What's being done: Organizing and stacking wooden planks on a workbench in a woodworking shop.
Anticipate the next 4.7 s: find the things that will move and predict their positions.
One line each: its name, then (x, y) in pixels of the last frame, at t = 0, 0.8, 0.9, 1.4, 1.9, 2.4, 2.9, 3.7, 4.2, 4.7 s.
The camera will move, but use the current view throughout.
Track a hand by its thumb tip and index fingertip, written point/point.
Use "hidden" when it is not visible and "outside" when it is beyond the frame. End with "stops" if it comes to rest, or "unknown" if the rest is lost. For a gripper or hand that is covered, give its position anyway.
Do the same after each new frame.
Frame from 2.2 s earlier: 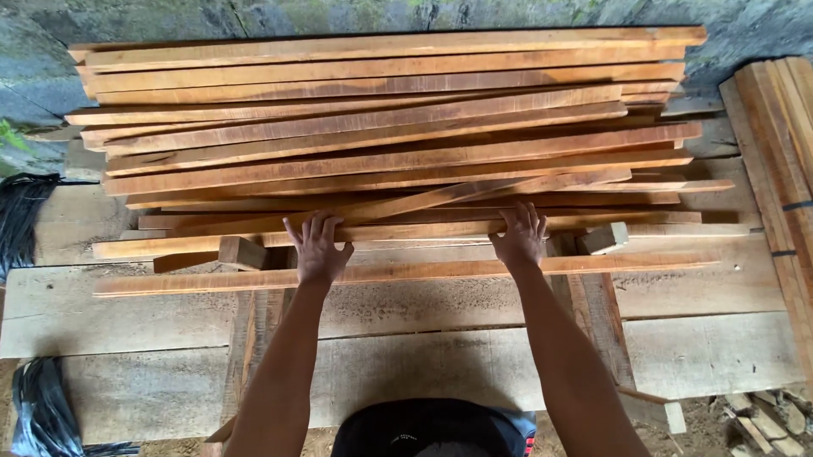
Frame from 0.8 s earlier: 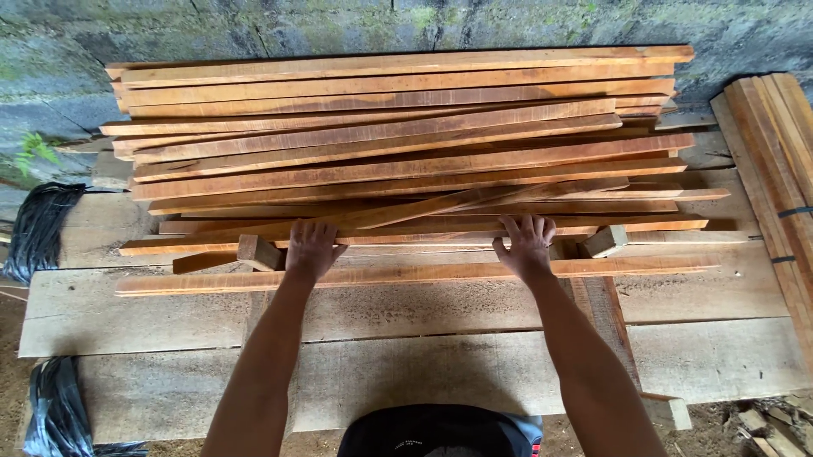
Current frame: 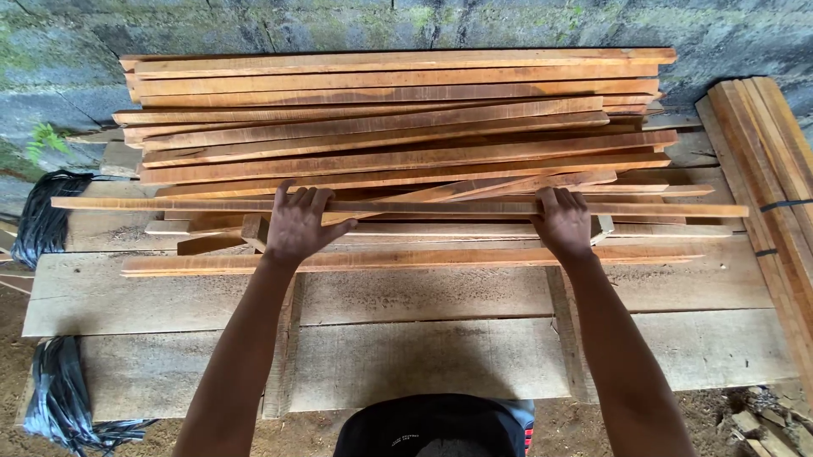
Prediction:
golden-brown wooden plank: (401, 207) (402, 251) (404, 255) (410, 258) (410, 257) (411, 263) (412, 260) (415, 257) stops
left hand: (353, 220)/(327, 200) (346, 262)/(336, 242) (345, 263)/(338, 246) (362, 272)/(349, 254) (387, 274)/(386, 252) (334, 278)/(325, 257) (335, 274)/(330, 254) stops
right hand: (536, 211)/(541, 200) (513, 259)/(517, 238) (511, 261)/(514, 242) (481, 269)/(493, 251) (453, 271)/(453, 249) (509, 275)/(510, 248) (510, 272)/(509, 245) stops

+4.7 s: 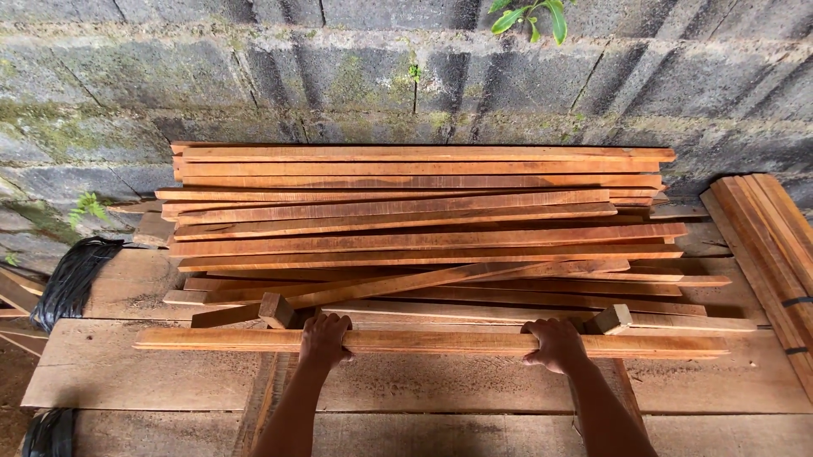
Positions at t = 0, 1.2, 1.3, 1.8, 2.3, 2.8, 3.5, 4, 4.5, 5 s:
light tan wooden plank: (428, 154) (428, 154) (428, 154) (428, 154) (428, 154) (428, 154) (439, 145) (436, 151) (441, 189) (443, 257)
left hand: (347, 357)/(346, 332) (355, 360)/(353, 339) (360, 360)/(356, 340) (364, 330)/(350, 348) (356, 317)/(354, 323) (346, 250)/(344, 249) (355, 162)/(353, 142) (352, 164)/(348, 147) (355, 195)/(348, 177) (338, 262)/(327, 246)
right hand: (527, 365)/(525, 333) (505, 361)/(516, 337) (504, 355)/(515, 337) (514, 336)/(526, 344) (528, 325)/(532, 324) (535, 248)/(538, 249) (519, 162)/(524, 143) (525, 164)/(529, 146) (539, 204)/(549, 184) (557, 270)/(567, 248)

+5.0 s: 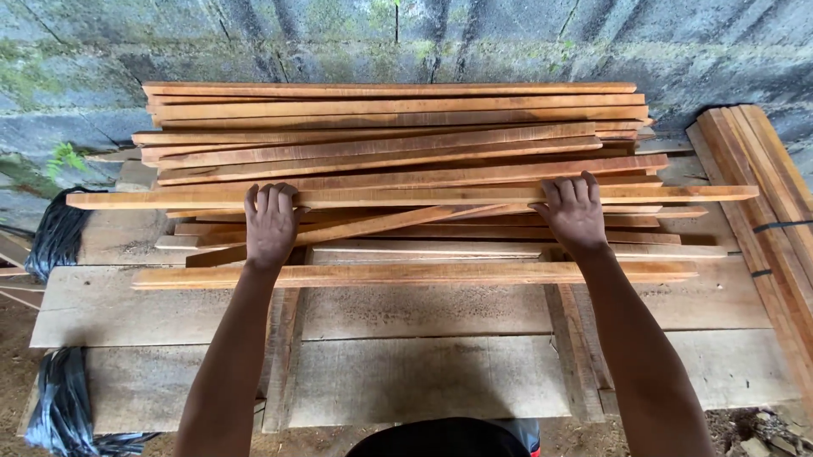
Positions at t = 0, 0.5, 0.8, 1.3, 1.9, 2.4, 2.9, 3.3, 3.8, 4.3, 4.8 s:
golden-brown wooden plank: (414, 272) (414, 272) (414, 272) (414, 272) (414, 272) (414, 272) (414, 272) (414, 272) (414, 272) (431, 275) (421, 273)
light tan wooden plank: (413, 197) (412, 257) (410, 286) (417, 307) (419, 303) (421, 300) (421, 294) (417, 296) (421, 294) stops
left hand: (303, 208)/(289, 190) (291, 262)/(293, 250) (304, 285)/(300, 274) (336, 308)/(325, 292) (346, 311)/(335, 293) (331, 310)/(332, 294) (330, 299)/(332, 292) (353, 301)/(357, 295) (355, 302)/(366, 294) (383, 286)/(376, 260) (384, 277)/(369, 270)
right hand: (535, 207)/(546, 182) (547, 253)/(548, 238) (543, 283)/(544, 266) (521, 307)/(527, 289) (507, 309)/(519, 290) (512, 305)/(518, 289) (513, 298)/(517, 287) (482, 299)/(487, 290) (487, 298)/(491, 290) (489, 286)/(501, 262) (485, 270)/(500, 267)

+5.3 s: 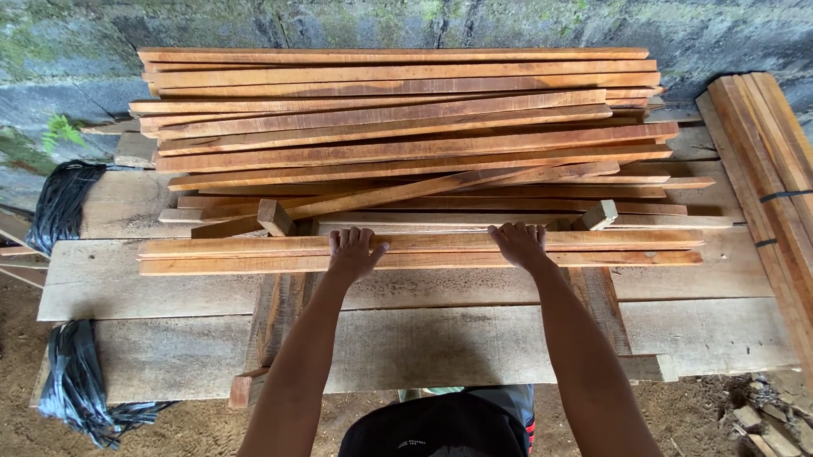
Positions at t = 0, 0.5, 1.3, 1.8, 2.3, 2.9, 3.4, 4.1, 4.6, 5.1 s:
reddish-orange wooden plank: (418, 150) (418, 150) (418, 150) (418, 150) (418, 150) (418, 150) (435, 168) (428, 190) stops
left hand: (385, 247)/(370, 240) (386, 242)/(371, 236) (385, 241)/(369, 236) (369, 229)/(363, 236) (355, 209)/(344, 199) (355, 211)/(347, 188) (344, 184)/(334, 162) (351, 172)/(339, 159) (359, 179)/(341, 166) (354, 185)/(342, 172)
right hand: (488, 228)/(500, 236) (488, 225)/(501, 233) (488, 223)/(503, 235) (492, 218)/(502, 226) (514, 193)/(512, 175) (507, 176)/(511, 164) (502, 170)/(511, 145) (510, 166)/(519, 147) (500, 169)/(517, 149) (515, 174)/(522, 153)

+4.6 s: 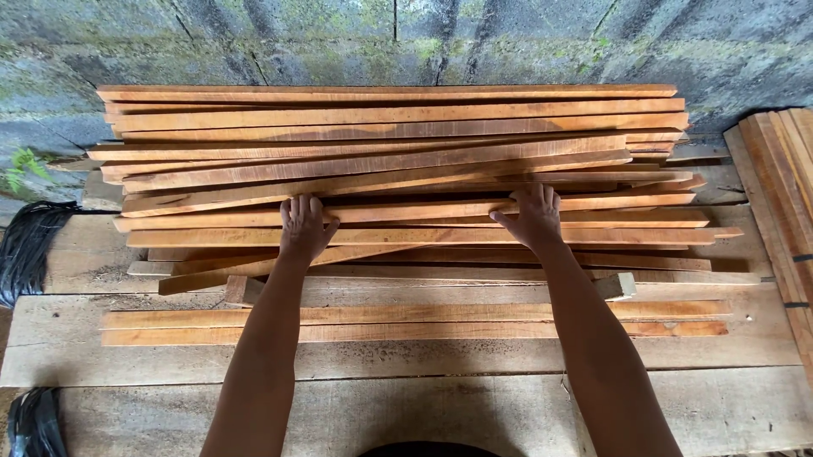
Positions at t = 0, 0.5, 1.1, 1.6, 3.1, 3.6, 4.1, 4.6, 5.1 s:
orange wooden plank: (409, 211) (421, 215) (415, 229) (409, 284) (414, 334) (415, 330) (418, 330) (422, 321) (418, 319)
left hand: (338, 224)/(317, 211) (332, 232)/(317, 218) (312, 235)/(299, 221) (315, 294)/(291, 275) (332, 353)/(320, 330) (316, 348)/(315, 335) (381, 350)/(388, 319) (322, 341)/(318, 297) (318, 342)/(309, 302)
right hand: (493, 219)/(512, 196) (509, 225)/(518, 203) (552, 223)/(559, 216) (551, 296)/(566, 278) (525, 349)/(538, 333) (533, 338)/(538, 328) (464, 349)/(461, 323) (507, 345)/(493, 294) (520, 347)/(517, 291)

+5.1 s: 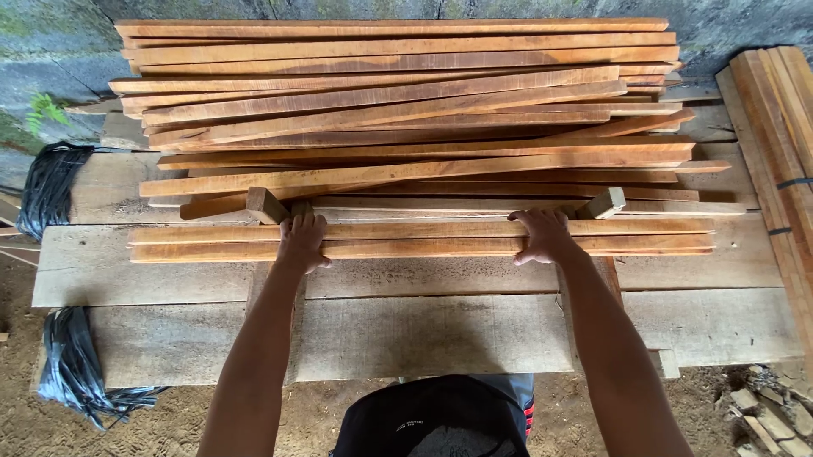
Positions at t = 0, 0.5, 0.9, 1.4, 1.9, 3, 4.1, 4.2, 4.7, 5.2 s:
reddish-orange wooden plank: (417, 170) (417, 170) (417, 170) (417, 170) (417, 170) (418, 164) (425, 176) (419, 176) (428, 171) (426, 195)
left hand: (328, 266)/(320, 229) (347, 244)/(326, 230) (348, 236)/(328, 230) (343, 226)/(330, 231) (342, 220)/(330, 229) (342, 209)/(335, 204) (326, 192)/(322, 174) (328, 190)/(321, 170) (346, 187)/(318, 161) (337, 204)/(317, 187)
right hand: (515, 265)/(512, 216) (503, 249)/(510, 219) (503, 240)/(510, 219) (507, 220)/(514, 222) (511, 216)/(513, 220) (498, 196)/(512, 175) (529, 171)/(531, 162) (532, 176)/(535, 161) (543, 176)/(549, 160) (532, 202)/(547, 185)

